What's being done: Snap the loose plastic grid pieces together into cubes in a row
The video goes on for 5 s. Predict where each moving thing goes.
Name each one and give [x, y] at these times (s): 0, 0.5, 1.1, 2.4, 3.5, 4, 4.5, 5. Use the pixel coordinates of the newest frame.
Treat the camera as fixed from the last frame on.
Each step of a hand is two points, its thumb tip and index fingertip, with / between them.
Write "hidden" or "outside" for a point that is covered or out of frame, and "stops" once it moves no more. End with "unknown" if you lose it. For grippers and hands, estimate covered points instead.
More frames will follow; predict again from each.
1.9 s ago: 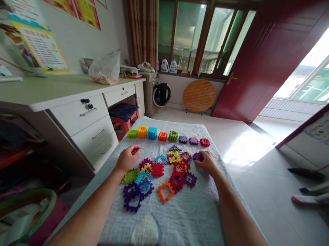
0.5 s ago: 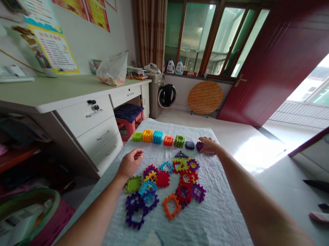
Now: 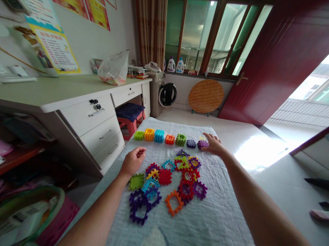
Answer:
dark purple open frame piece: [194, 163] [194, 163] [196, 159] [210, 168] [208, 171] stops
left hand: [146, 153]/[146, 151] [150, 157]/[150, 155] [151, 159]/[152, 156] stops
right hand: [203, 148]/[203, 135] [201, 169]/[198, 161] [201, 163]/[199, 163] [210, 166]/[210, 160] [181, 198]/[180, 186] [180, 200]/[181, 190] [188, 192]/[187, 194] [177, 191]/[171, 187]

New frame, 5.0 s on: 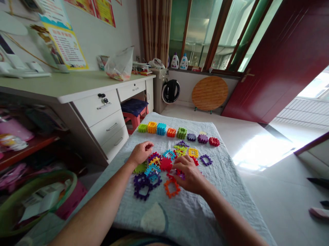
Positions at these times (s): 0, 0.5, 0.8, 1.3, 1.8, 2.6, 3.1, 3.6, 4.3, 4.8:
dark purple window grid piece: [141, 181] [141, 181] [141, 181] [144, 178] [145, 173] [171, 158] [169, 158] [170, 158] [204, 157] [204, 156]
dark purple open frame piece: [154, 179] [158, 173] [160, 169] [168, 170] [182, 158] [191, 153] hidden hidden hidden hidden
dark purple open frame piece: [143, 190] [143, 187] [158, 178] [154, 198] stops
left hand: [153, 149]/[154, 147] [152, 148]/[155, 147] [150, 148]/[152, 146] [144, 186]/[148, 180] [141, 178]/[144, 179] [167, 155]/[170, 152] [159, 148]/[162, 146] [155, 146]/[158, 144] stops
right hand: [176, 175]/[171, 171] [146, 197]/[141, 177] [163, 179]/[158, 163] [171, 175]/[163, 163] [179, 159]/[178, 154] [188, 156]/[188, 146] [166, 162]/[171, 155] [168, 161]/[171, 152] [202, 160]/[205, 155] [204, 161]/[204, 152]

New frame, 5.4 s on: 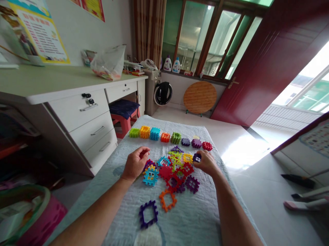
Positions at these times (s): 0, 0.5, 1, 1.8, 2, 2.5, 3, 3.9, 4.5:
dark purple open frame piece: [197, 159] [187, 139] stops
dark purple window grid piece: [197, 158] [187, 138] stops
light blue window grid piece: [151, 177] [151, 177] [151, 177] [151, 177] [151, 177] [158, 173] [173, 165] [175, 164] [177, 162]
yellow window grid piece: [152, 170] [152, 170] [152, 170] [152, 170] [152, 170] [151, 170] [159, 190] stops
left hand: [148, 153]/[150, 151] [148, 153]/[150, 151] [148, 153]/[151, 151] [146, 159]/[149, 157] [148, 161]/[151, 160] [147, 164]/[153, 162] [159, 161]/[159, 157] [164, 165]/[163, 160] [159, 160]/[160, 159]
right hand: [194, 163]/[195, 155] [187, 143]/[186, 137] [185, 146]/[183, 138] [181, 162]/[179, 151] [157, 187]/[154, 168] [160, 178]/[154, 172] [172, 165]/[171, 156] [174, 170]/[172, 158] [174, 166]/[174, 155]

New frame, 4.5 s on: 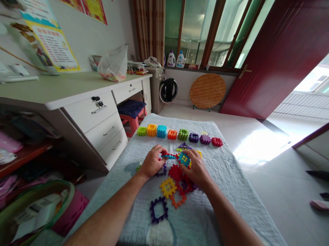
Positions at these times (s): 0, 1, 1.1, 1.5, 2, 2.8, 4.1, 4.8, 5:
light blue window grid piece: [185, 159] [181, 165] [182, 164] [180, 164] [181, 163] [181, 163] [176, 166] stops
light blue grid piece: [169, 156] [175, 161] [176, 161] [176, 161] [177, 160] [166, 158] [175, 167] stops
left hand: [167, 157]/[168, 156] [174, 161]/[180, 153] [173, 161]/[180, 152] [172, 163]/[180, 151] [171, 164]/[176, 162] [165, 165]/[157, 164] [181, 175]/[178, 159] [178, 176]/[176, 163] [177, 177]/[177, 163]
right hand: [182, 163]/[181, 152] [178, 164]/[179, 149] [179, 163]/[180, 148] [184, 158]/[180, 147] [187, 155]/[186, 146] [181, 170]/[180, 154] [187, 163]/[183, 150] stops

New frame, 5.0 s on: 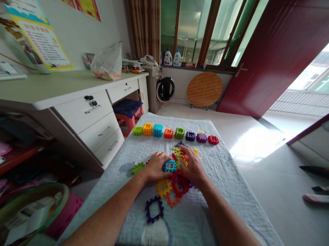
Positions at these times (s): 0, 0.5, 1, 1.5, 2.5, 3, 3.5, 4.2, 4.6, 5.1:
light blue window grid piece: [171, 166] [167, 161] [157, 124] stops
light blue grid piece: [170, 167] [166, 162] [157, 126] [158, 127] [158, 127] hidden hidden hidden hidden hidden
red open frame piece: [181, 159] [182, 158] [183, 156] [184, 155] [188, 151] [191, 154] [193, 153] [200, 156] stops
left hand: [173, 176]/[173, 162] [169, 170]/[169, 156] [158, 131]/[160, 122] [158, 131]/[159, 123] [158, 132]/[160, 119] [157, 150]/[159, 141] [147, 152]/[151, 147] [151, 155]/[154, 151] [153, 157]/[157, 153] [153, 157]/[158, 153]
right hand: [183, 161]/[179, 148] [183, 159]/[182, 147] [184, 158]/[182, 147] [185, 159]/[182, 147] [191, 153]/[192, 142] [190, 153]/[191, 151] [193, 156]/[194, 147] [180, 160]/[176, 157] [176, 165]/[174, 163] [169, 177]/[171, 168]

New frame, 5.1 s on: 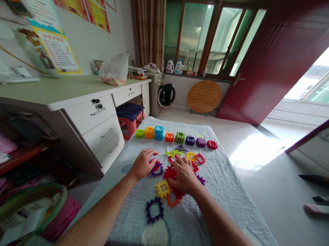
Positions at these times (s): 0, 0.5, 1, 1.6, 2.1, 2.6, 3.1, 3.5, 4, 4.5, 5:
red solid grid piece: [170, 174] [203, 154] [199, 158] [200, 157] [200, 157] [201, 157] [217, 140] [213, 142] stops
red open frame piece: [199, 159] [199, 159] [200, 159] [200, 159] [200, 158] [201, 158] [217, 141] [212, 143] stops
right hand: [169, 179]/[172, 171] [207, 150]/[205, 150] [203, 154]/[203, 152] [197, 157]/[202, 152] [196, 159]/[201, 151] [200, 161]/[203, 150] [217, 145]/[217, 133] [217, 146]/[210, 133] [216, 148]/[211, 136] [183, 160]/[176, 156] [174, 155]/[170, 154]

